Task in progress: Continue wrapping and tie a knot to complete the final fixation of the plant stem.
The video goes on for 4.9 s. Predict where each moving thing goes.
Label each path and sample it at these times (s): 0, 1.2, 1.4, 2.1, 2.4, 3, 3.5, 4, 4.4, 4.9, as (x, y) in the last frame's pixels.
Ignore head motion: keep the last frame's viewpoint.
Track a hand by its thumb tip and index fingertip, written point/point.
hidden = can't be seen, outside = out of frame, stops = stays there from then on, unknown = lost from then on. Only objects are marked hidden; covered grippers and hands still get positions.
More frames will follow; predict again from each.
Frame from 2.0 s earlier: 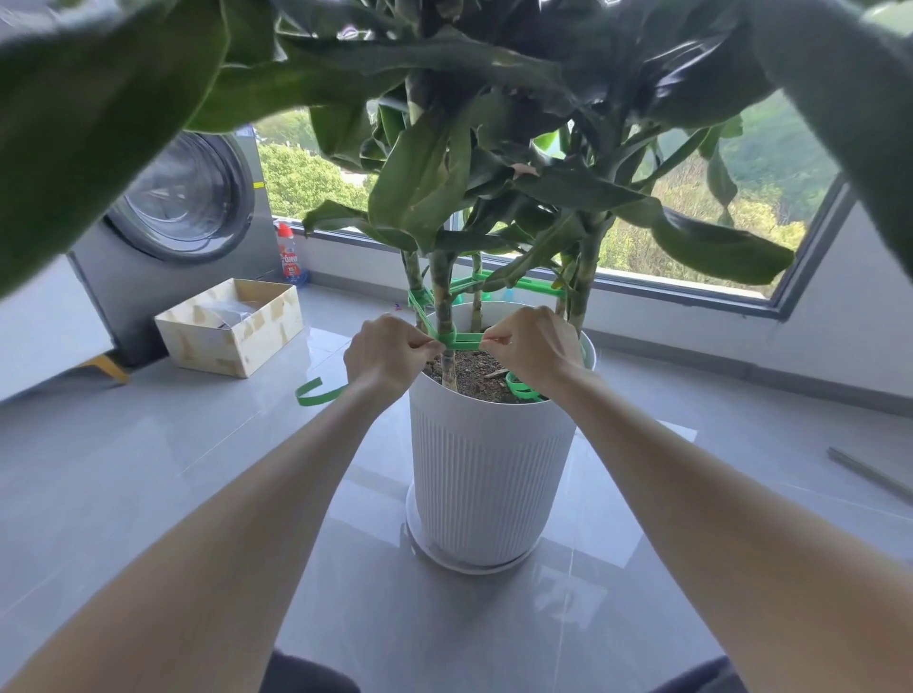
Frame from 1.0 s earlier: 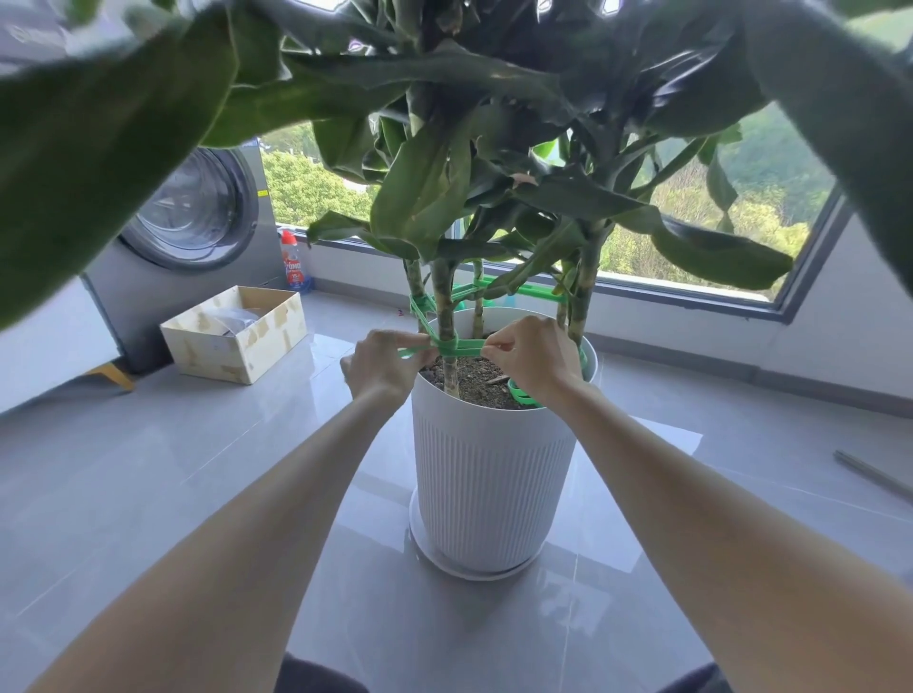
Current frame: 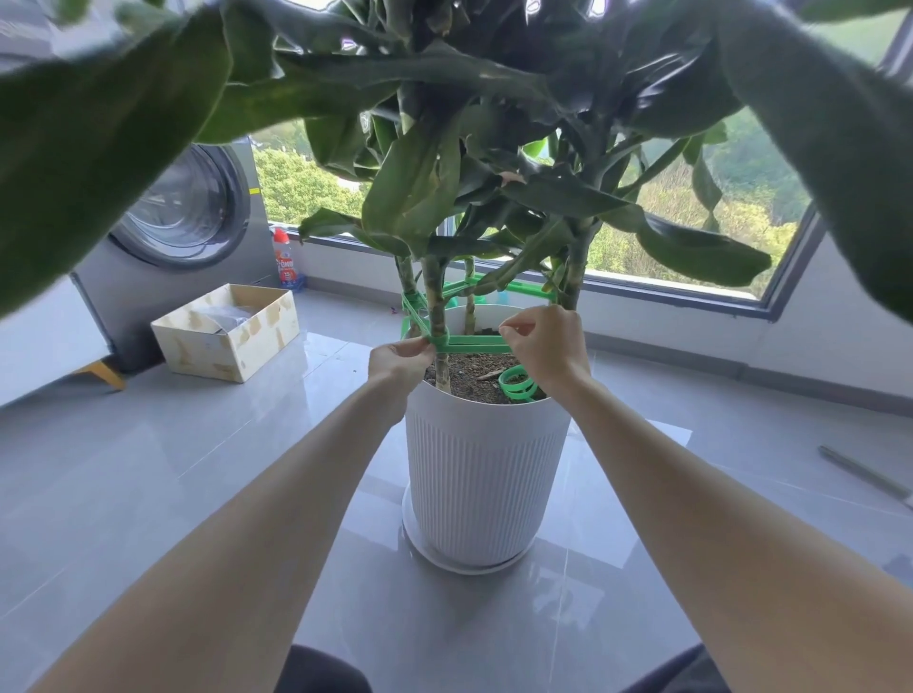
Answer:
green plant tie tape: (468, 344) (468, 346) (464, 346) (461, 349) (460, 348) (473, 344) (494, 345) stops
left hand: (439, 344)/(432, 339) (449, 348)/(454, 341) (449, 347)/(446, 339) (448, 347)/(437, 339) (449, 347)/(438, 338) (449, 347)/(436, 340) (449, 347)/(433, 345) stops
right hand: (508, 325)/(506, 322) (469, 328)/(466, 319) (460, 332)/(450, 330) (445, 341)/(450, 342) (449, 337)/(451, 338) (505, 336)/(503, 333) (559, 330)/(556, 328) (575, 348)/(567, 344) (584, 334)/(578, 333) (592, 342)/(578, 347)

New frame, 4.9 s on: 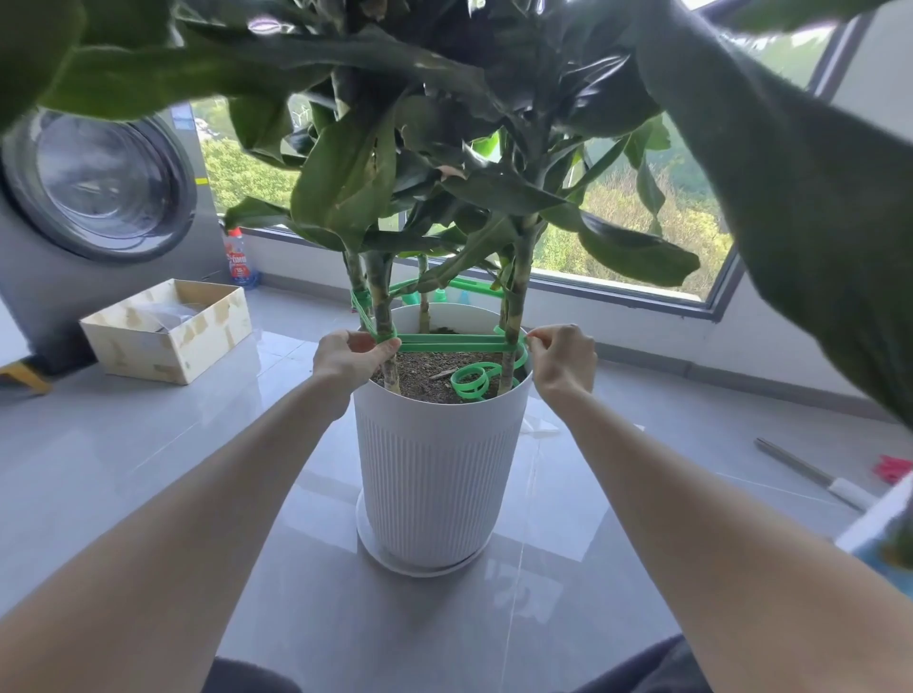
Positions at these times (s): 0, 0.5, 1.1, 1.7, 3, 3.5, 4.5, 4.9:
green plant tie tape: (451, 343) (447, 343) (434, 345) (430, 344) (440, 358) stops
leafy plant in white ribbed pot: (437, 429) (437, 429) (437, 429) (437, 429) (437, 431) (441, 430) (432, 444) (442, 447)
left hand: (399, 337)/(375, 339) (393, 339)/(377, 341) (390, 364)/(376, 344) (389, 362)/(378, 342) (414, 377)/(384, 380) (403, 395)/(349, 365) (365, 394)/(361, 355) (407, 415)/(350, 388)
right hand: (540, 340)/(527, 345) (532, 346)/(523, 363) (518, 348)/(518, 346) (510, 344)/(521, 344) (535, 389)/(518, 373) (478, 418)/(504, 411) (435, 427)/(464, 409) (456, 428)/(480, 440)

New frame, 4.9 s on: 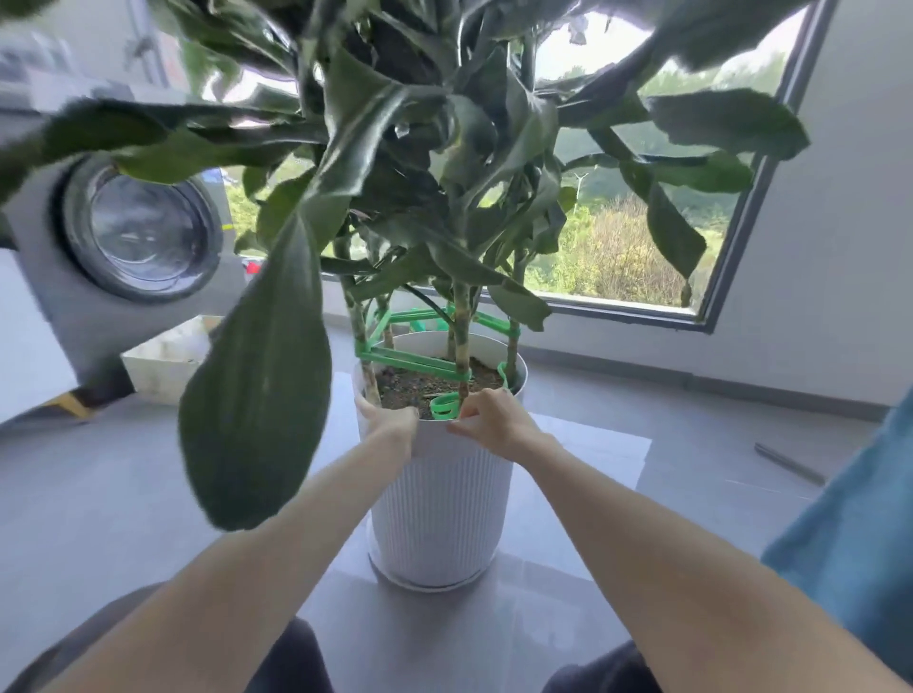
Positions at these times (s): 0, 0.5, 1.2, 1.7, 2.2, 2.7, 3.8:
green plant tie tape: (417, 363) (417, 363) (417, 363) (417, 363) (386, 375) (398, 370) (407, 368)
leafy plant in white ribbed pot: (438, 446) (440, 445) (430, 438) (418, 433) stops
left hand: (407, 418)/(358, 397) (391, 416)/(350, 396) (355, 397)/(365, 390) (346, 386)/(349, 389) (379, 374)/(371, 378) (412, 390)/(414, 371) (409, 378)/(411, 384)
right hand: (447, 425)/(468, 436) (458, 428)/(476, 424) (409, 414)/(439, 417) (372, 396)/(409, 414) (430, 398)/(445, 416) (454, 365)/(442, 370) (469, 364)/(462, 368)

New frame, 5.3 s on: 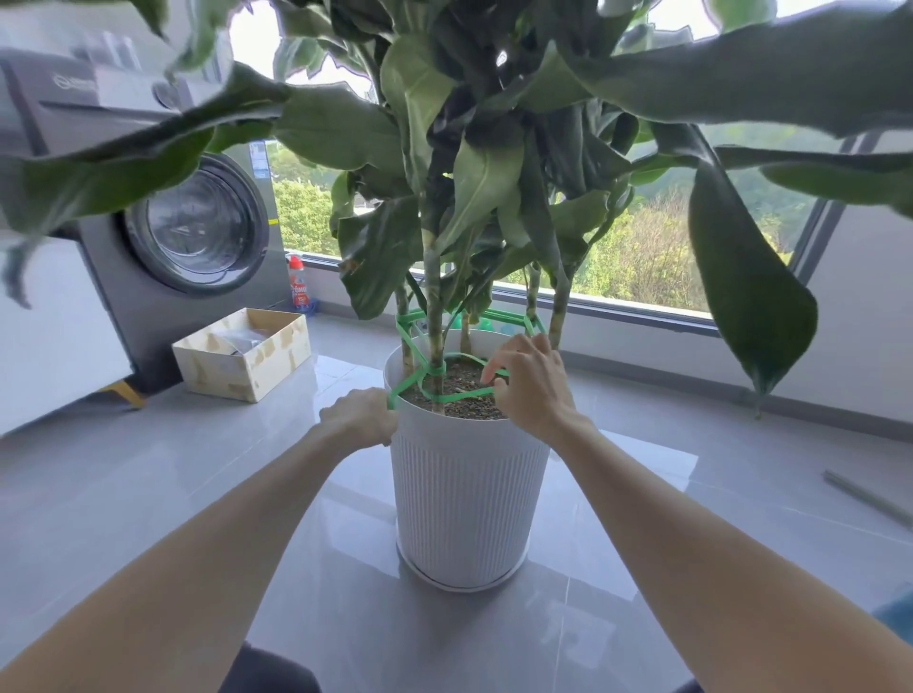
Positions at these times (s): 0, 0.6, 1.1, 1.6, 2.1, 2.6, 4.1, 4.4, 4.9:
green plant tie tape: (445, 391) (429, 394) (456, 392) (449, 398) (456, 390) (444, 368) (443, 371) stops
left hand: (385, 415)/(386, 423) (379, 406)/(380, 405) (348, 428)/(360, 436) (395, 449)/(390, 432) (393, 413)/(382, 399) (387, 409)/(380, 405) (346, 423)/(339, 413) (406, 388)/(401, 364) (398, 396)/(411, 394)
right hand: (504, 375)/(487, 370) (458, 394)/(457, 415) (510, 360)/(518, 376) (470, 398)/(499, 421) (507, 395)/(503, 417) (500, 396)/(511, 414) (483, 382)/(481, 397) (470, 385)/(463, 393) (479, 382)/(481, 387)

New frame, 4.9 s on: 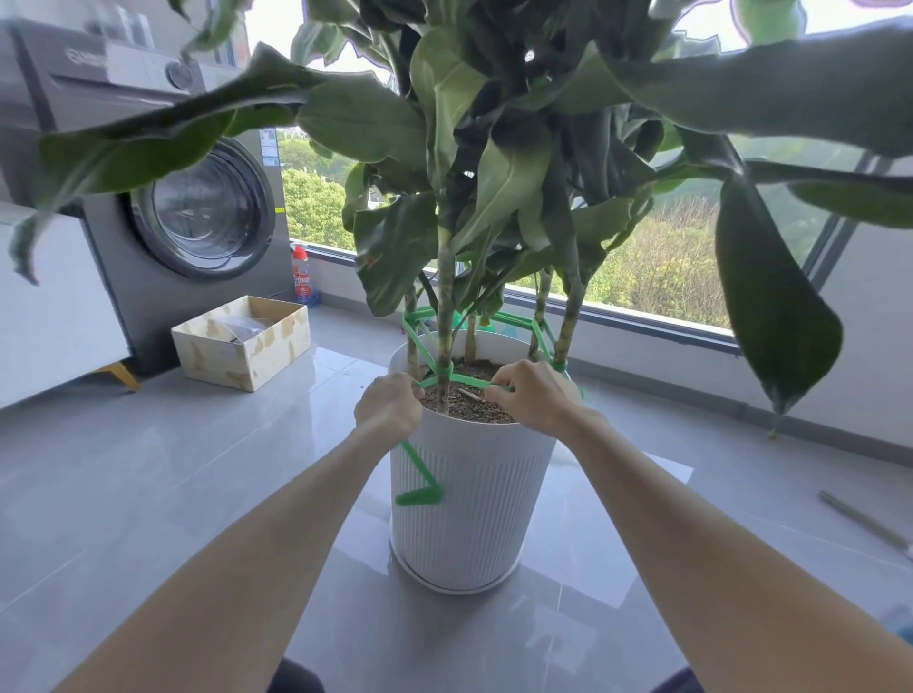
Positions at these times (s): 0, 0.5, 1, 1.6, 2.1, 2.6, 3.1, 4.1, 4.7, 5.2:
left hand: (403, 394)/(415, 392) (313, 410)/(312, 400) (422, 393)/(417, 373) (368, 395)/(382, 390) (376, 396)/(389, 385) (370, 396)/(394, 388) (423, 379)/(423, 374) (407, 363)/(411, 362) (404, 375)/(415, 365) (394, 374)/(406, 387)
right hand: (487, 384)/(487, 390) (510, 369)/(515, 385) (493, 376)/(481, 380) (517, 392)/(498, 385) (484, 375)/(463, 386) (459, 388)/(458, 395) (456, 391)/(457, 394) (447, 389)/(458, 398) (460, 357)/(457, 372) (487, 365)/(472, 364)

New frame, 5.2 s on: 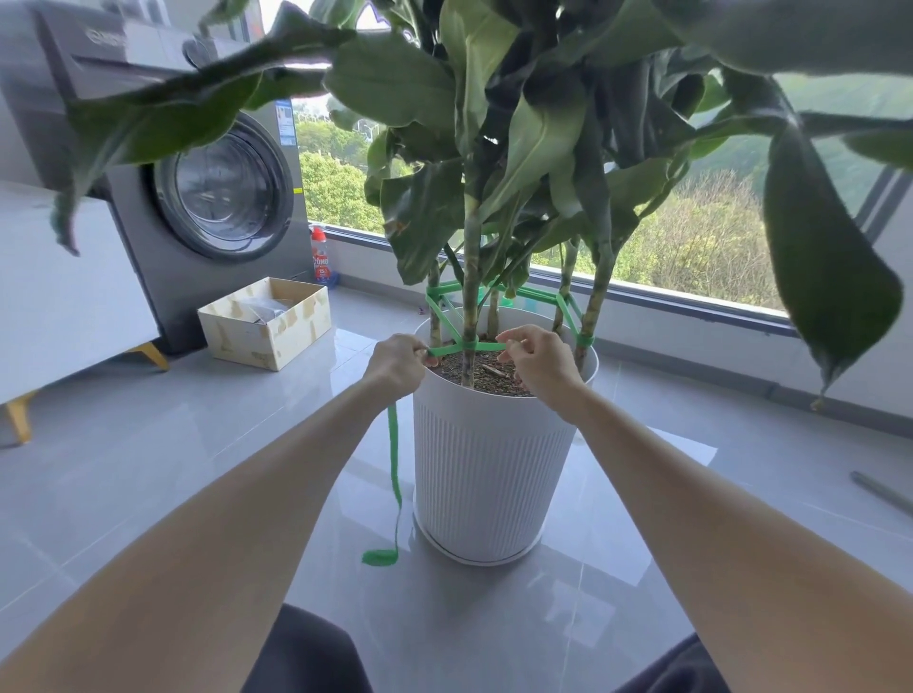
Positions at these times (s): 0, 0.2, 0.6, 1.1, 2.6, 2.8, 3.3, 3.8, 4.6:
left hand: (419, 347)/(431, 360) (439, 342)/(442, 346) (420, 346)/(430, 355) (442, 344)/(444, 346) (434, 346)/(446, 345) (433, 346)/(444, 346) (427, 348)/(434, 360) (426, 364)/(442, 339) (453, 346)/(452, 341)
right hand: (513, 338)/(498, 337) (526, 343)/(506, 335) (508, 356)/(514, 348) (496, 363)/(495, 357) (462, 351)/(479, 339) stops

